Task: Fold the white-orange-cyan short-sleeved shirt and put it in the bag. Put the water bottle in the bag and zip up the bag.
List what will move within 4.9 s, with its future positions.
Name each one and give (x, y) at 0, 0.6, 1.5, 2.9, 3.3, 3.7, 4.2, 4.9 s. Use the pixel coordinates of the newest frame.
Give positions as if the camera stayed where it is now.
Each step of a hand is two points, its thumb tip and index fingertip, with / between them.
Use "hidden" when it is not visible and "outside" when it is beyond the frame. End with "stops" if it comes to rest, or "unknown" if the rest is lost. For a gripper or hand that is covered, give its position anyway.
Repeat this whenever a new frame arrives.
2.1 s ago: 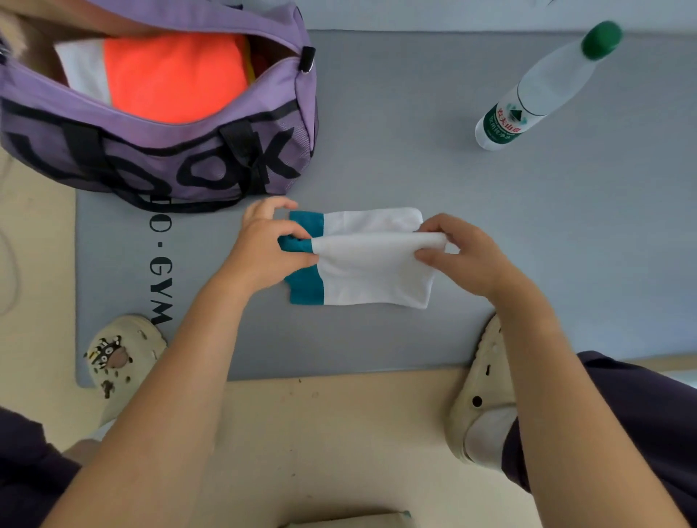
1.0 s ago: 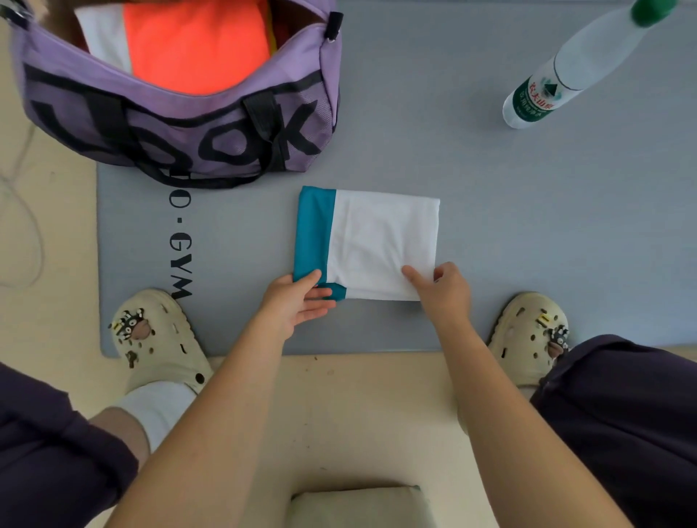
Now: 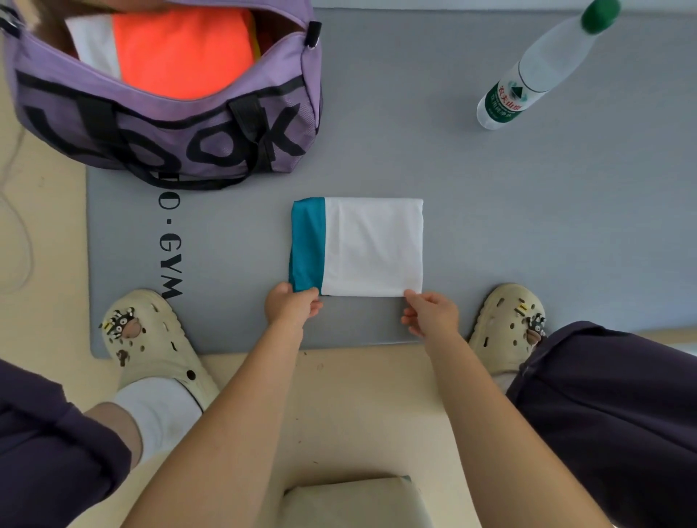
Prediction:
folded white and cyan shirt: (357, 247) (357, 248) (356, 249) (140, 42) (151, 25) (175, 64) (303, 145) (303, 145)
left hand: (316, 292)/(310, 290) (307, 195)/(299, 221) (297, 211)/(294, 211) (82, 24)/(93, 28) (105, 30)/(104, 27) (129, 77)/(95, 77) (110, 100)/(64, 87) (124, 66)/(95, 98)
right hand: (407, 291)/(411, 302) (367, 259)/(395, 248) (367, 259)/(395, 247) (199, 17)/(211, 33) (187, 10)/(196, 16) (209, 57)/(256, 63) (223, 85)/(230, 81) (231, 68)/(266, 72)

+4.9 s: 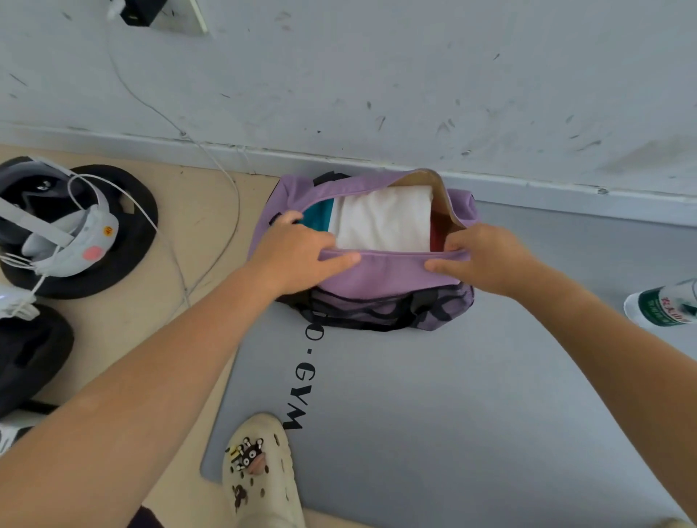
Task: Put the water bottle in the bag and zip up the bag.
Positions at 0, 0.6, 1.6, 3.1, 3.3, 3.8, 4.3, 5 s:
purple duffel bag: (368, 259) (484, 296) (489, 359) (489, 359) (489, 359) (489, 359) (516, 368) (529, 384)
water bottle with green cap: (673, 304) (673, 304) outside (571, 368) (512, 354) (535, 316) (563, 330) (565, 311)
left hand: (355, 254)/(316, 266) (422, 248)/(368, 222) outside (481, 425)/(475, 452) (475, 444)/(473, 458) (526, 392)/(500, 388) (508, 357)/(503, 359) (490, 378)/(502, 437)
right hand: (429, 261)/(457, 268) (635, 282)/(660, 264) outside (590, 440)/(566, 406) (527, 412)/(514, 384) (538, 371)/(525, 347) (569, 399)/(548, 360) (576, 378)/(551, 343)

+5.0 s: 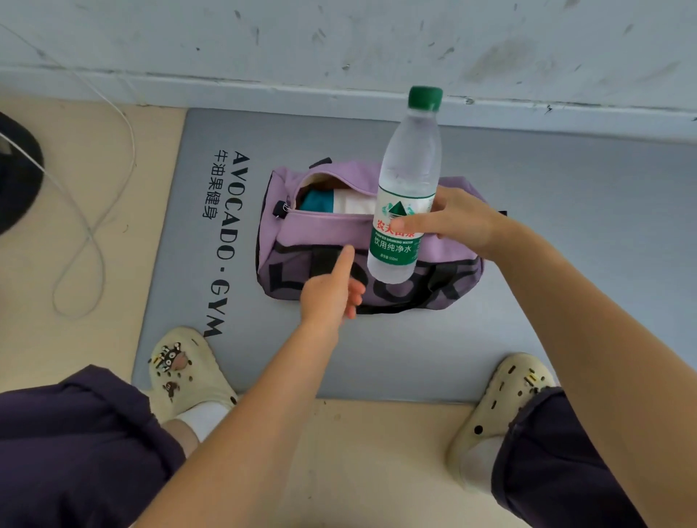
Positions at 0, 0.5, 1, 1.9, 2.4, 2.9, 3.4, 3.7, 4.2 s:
purple duffel bag: (365, 240) (371, 240) (368, 235) (353, 240) (337, 238) (336, 238) (344, 236) (360, 242) (372, 245)
water bottle with green cap: (405, 188) (412, 192) (391, 261) (377, 286) stops
left hand: (349, 248)/(359, 291) (357, 283)/(361, 297) (362, 274)/(368, 289) (313, 219)/(301, 215) (273, 219)/(273, 221) (300, 215)/(297, 209) (260, 211)/(251, 210) (345, 199)/(328, 185) (400, 229)/(393, 231)
right hand: (391, 226)/(383, 208) (395, 231)/(388, 210) (377, 281)/(376, 251) (320, 216)/(316, 212) (277, 228)/(289, 217) (304, 215)/(296, 207) (368, 218)/(367, 227) (420, 232)/(424, 246) (426, 226)/(431, 239)

